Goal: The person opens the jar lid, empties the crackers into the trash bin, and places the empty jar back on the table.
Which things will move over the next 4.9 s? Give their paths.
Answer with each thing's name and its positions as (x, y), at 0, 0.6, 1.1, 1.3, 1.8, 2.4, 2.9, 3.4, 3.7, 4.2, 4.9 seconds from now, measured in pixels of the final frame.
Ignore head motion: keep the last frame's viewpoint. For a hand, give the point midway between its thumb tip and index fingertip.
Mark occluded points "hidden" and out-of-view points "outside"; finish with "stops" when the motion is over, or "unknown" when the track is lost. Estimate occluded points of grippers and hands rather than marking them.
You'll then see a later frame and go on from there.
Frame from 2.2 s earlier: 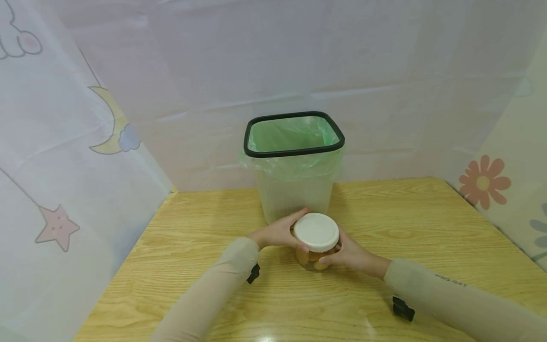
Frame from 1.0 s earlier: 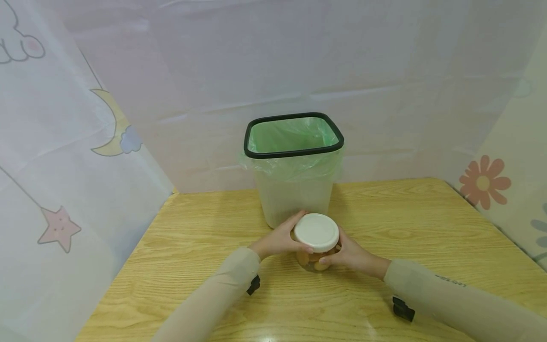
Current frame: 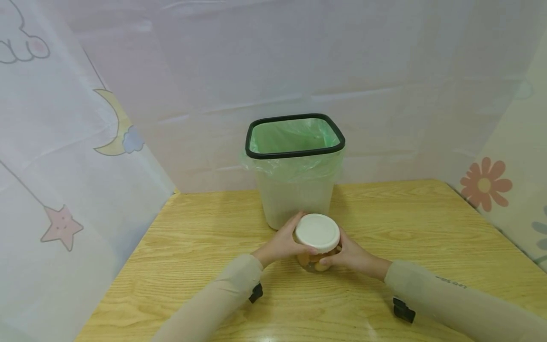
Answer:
white round jar lid: (318, 232) (318, 230) (314, 225) (312, 225) (306, 225) (299, 224) (291, 225) (285, 225) (282, 226) (277, 228) (272, 231)
left hand: (316, 230) (319, 229) (314, 224) (312, 223) (305, 225) (298, 224) (291, 225) (286, 225) (283, 226) (276, 228) (271, 231)

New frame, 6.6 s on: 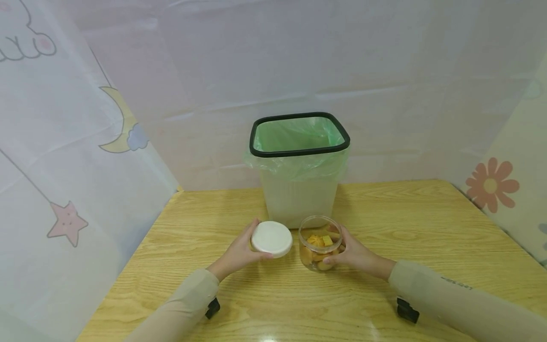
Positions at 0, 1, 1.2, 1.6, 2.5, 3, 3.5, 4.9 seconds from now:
white round jar lid: (272, 238) (271, 242) (272, 243) (272, 244) (271, 246) (268, 247) stops

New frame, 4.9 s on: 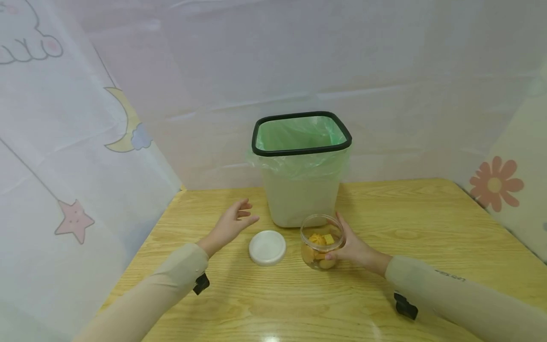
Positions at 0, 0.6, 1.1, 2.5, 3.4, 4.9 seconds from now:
clear plastic jar of crackers: (322, 242) (322, 242) (321, 243) (318, 241) (315, 241) (333, 228)
left hand: (258, 209) (256, 201) (255, 192) (251, 179) (250, 174) (246, 143)
right hand: (338, 233) (332, 235) (335, 234) (329, 232) (326, 232) (344, 214)

